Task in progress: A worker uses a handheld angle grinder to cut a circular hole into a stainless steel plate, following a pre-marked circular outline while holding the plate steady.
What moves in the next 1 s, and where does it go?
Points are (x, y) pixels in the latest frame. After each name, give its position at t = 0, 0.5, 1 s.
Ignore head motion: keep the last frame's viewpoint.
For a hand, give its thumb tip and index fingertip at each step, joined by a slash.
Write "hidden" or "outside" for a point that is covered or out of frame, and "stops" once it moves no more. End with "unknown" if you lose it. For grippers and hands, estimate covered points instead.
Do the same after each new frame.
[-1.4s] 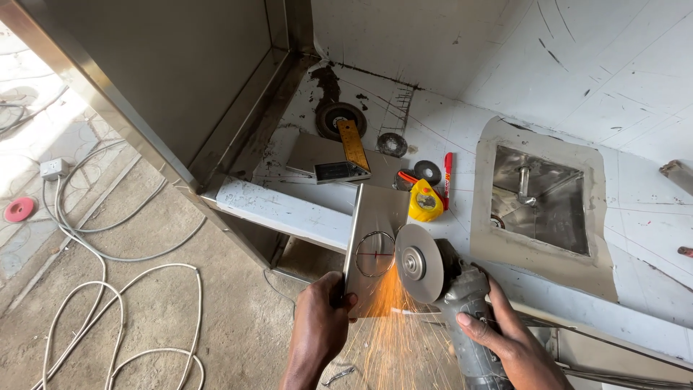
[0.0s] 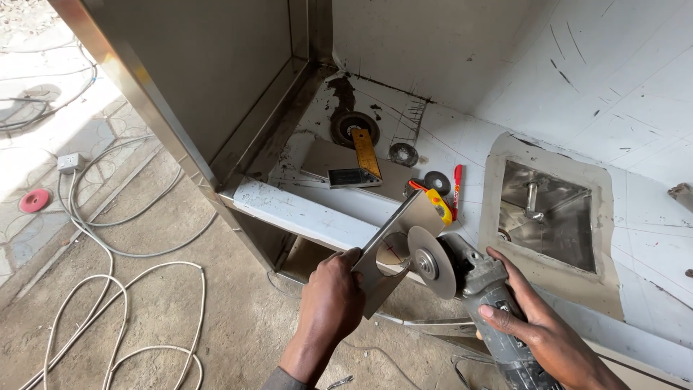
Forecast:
left hand: (349, 280)/(358, 282) (349, 274)/(365, 266) (352, 273)/(360, 274)

